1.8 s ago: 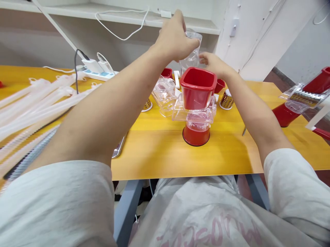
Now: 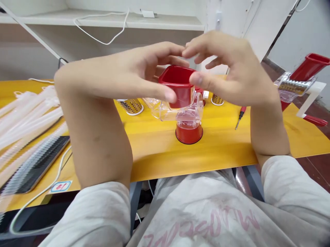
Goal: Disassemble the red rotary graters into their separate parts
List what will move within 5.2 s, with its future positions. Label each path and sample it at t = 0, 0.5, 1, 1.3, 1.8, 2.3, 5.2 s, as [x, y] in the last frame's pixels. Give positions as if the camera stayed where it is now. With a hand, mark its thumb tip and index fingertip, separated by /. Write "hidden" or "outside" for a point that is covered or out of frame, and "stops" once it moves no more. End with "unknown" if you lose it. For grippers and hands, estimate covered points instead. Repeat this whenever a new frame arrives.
red square food pusher: [178, 86] [201, 25] [232, 82] [229, 91] [227, 91] hidden hidden
clear plastic grater housing: [183, 111] [183, 105] [182, 100] [182, 99] [183, 100] [146, 49] [190, 48]
red round suction base: [189, 132] [189, 132] [189, 132] [189, 132] [189, 131] [189, 121] [193, 132]
right hand: [189, 77]/[185, 67] outside/[213, 28] [225, 72]/[234, 76] [225, 86]/[228, 84] [225, 66]/[228, 66] [205, 86]/[190, 74] [201, 50]/outside

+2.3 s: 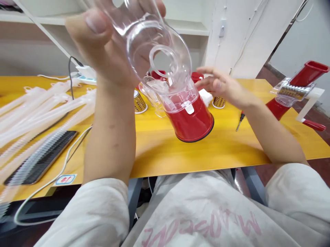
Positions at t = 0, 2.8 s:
clear plastic grater housing: [155, 51] [194, 52]
red round suction base: [191, 120] [194, 132]
left hand: [126, 7]/outside [157, 93]/[156, 61]
right hand: [208, 87]/[193, 76] [205, 54]/[202, 6]

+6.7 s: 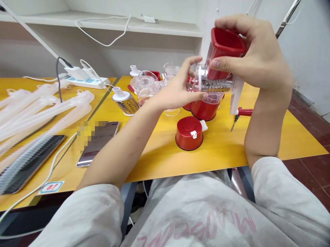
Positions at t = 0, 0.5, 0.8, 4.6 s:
red round suction base: [189, 133] [189, 133] [189, 133] [236, 89]
red square food pusher: [225, 52] [216, 76] [214, 76] hidden
clear plastic grater housing: [212, 80] [210, 96] stops
red round suction base: [205, 108] [209, 120] [209, 121] [195, 128]
perforated metal grater drum: [212, 83] [210, 97] [210, 98] [207, 103]
white crank with red grip: [236, 97] [232, 104] [231, 103] [227, 123]
left hand: [208, 98]/[204, 61] [205, 112]/[203, 91] [204, 113]/[201, 92] [203, 123]/[210, 93]
right hand: [209, 71]/[211, 31] [209, 90]/[203, 64] [209, 85]/[203, 63] [233, 79]/[238, 70]

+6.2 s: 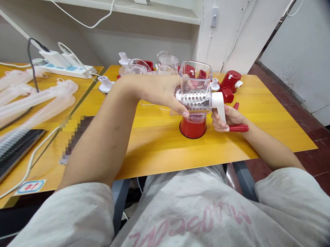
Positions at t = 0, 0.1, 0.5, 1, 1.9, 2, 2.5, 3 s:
clear plastic grater housing: hidden hidden hidden [196, 95] [204, 92] [206, 91] [208, 88] [209, 88]
red round suction base: [193, 127] [193, 127] [193, 127] [193, 127] [200, 124] [202, 123] [203, 119] [203, 119]
perforated metal grater drum: hidden hidden hidden [197, 101] [203, 97] [205, 96] [206, 93] [207, 94]
white crank with red grip: [221, 111] [221, 111] [226, 112] [260, 77] [241, 97] [241, 97] [240, 98] [239, 95]
right hand: [225, 107]/[218, 119] [225, 108]/[218, 119] [230, 110]/[222, 120] [268, 64]/[249, 78] [235, 99]/[239, 98] [236, 97]/[240, 94] [238, 95]/[239, 93] [237, 85]/[233, 87]

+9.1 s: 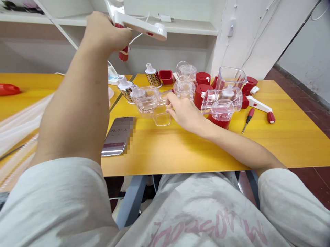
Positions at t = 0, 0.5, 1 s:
white crank with red grip: [140, 27] outside [181, 70]
white crank with red grip: [117, 12] outside [140, 91]
left hand: [129, 37]/[128, 38] [105, 29]/[95, 13] [126, 102]/[151, 114]
right hand: [169, 111]/[167, 104] [144, 96]/[147, 72] [167, 20]/[161, 52]

